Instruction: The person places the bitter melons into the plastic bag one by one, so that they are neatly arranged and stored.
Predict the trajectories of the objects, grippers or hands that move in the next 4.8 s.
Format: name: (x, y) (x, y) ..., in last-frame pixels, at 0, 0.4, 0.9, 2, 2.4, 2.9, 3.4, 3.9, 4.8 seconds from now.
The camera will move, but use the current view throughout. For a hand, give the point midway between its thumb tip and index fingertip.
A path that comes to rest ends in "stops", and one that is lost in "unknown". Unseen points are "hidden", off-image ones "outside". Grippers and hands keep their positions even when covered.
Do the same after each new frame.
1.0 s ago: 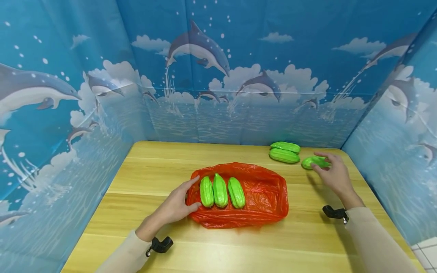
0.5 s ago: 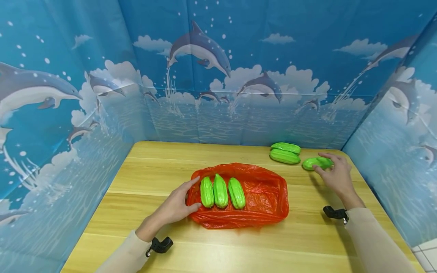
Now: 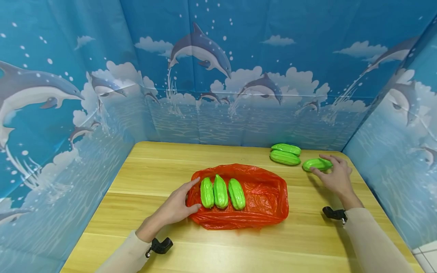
green bitter melon: (317, 165) (316, 165) (316, 166) (317, 179) (316, 182) (317, 183) (315, 183) (314, 181) (307, 178)
right hand: (323, 161) (323, 161) (321, 162) (319, 171) (318, 173) (319, 174) (319, 174) (318, 173) (310, 170)

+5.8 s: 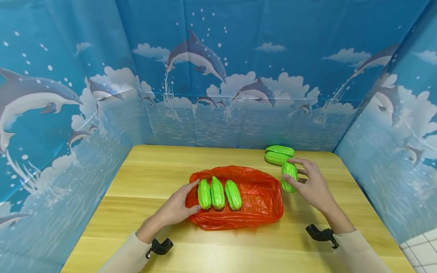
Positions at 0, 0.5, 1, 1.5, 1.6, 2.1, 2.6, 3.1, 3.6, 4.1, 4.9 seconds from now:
green bitter melon: (290, 177) (281, 177) (271, 181) (264, 183) (264, 183) (259, 188) (254, 191) (250, 193) (247, 196) stops
right hand: (292, 168) (283, 168) (273, 172) (265, 175) (265, 174) (261, 178) (255, 183) (254, 186) (254, 187) (258, 185) (281, 161)

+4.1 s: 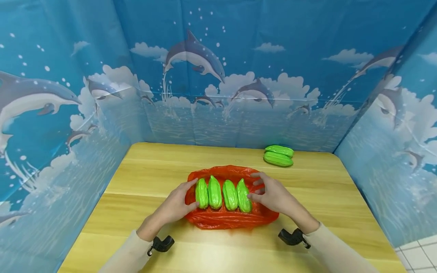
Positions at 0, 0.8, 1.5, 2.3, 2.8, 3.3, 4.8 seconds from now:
right hand: (255, 186) (279, 163) (285, 156) (282, 157) (283, 161) (284, 163) (285, 165)

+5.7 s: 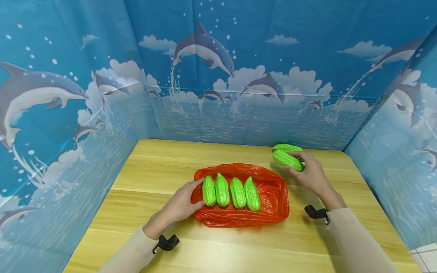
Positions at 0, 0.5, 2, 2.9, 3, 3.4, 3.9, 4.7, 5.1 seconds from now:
green bitter melon: (287, 161) (288, 159) (278, 161) (269, 164) (268, 164) (267, 166) (258, 168) (251, 169) (250, 171)
right hand: (294, 160) (293, 158) (284, 161) (276, 162) (275, 163) (274, 164) (267, 165) (260, 167) (258, 169)

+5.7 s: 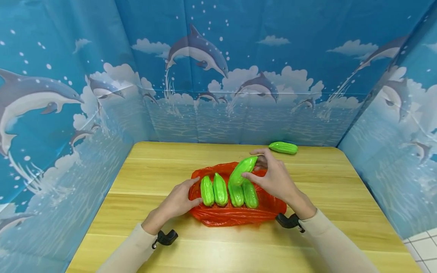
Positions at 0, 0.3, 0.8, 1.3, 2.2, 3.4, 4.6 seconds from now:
green bitter melon: (242, 171) (241, 171) (237, 172) (237, 175) (232, 184) (229, 187) (229, 187)
right hand: (253, 165) (251, 166) (244, 164) (246, 164) (236, 171) (240, 172) (260, 155)

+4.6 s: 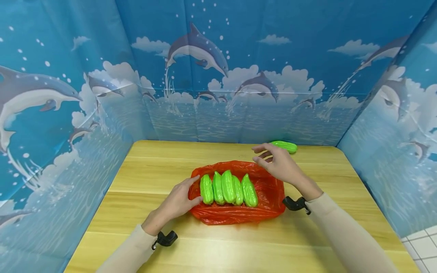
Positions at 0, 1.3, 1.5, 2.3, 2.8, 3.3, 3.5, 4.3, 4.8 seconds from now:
green bitter melon: (283, 146) (283, 146) (281, 147) (283, 151) (283, 154) (286, 154) stops
right hand: (260, 155) (282, 142) (284, 143) (286, 150) (287, 153) (289, 153) (289, 152) (291, 155) (291, 155)

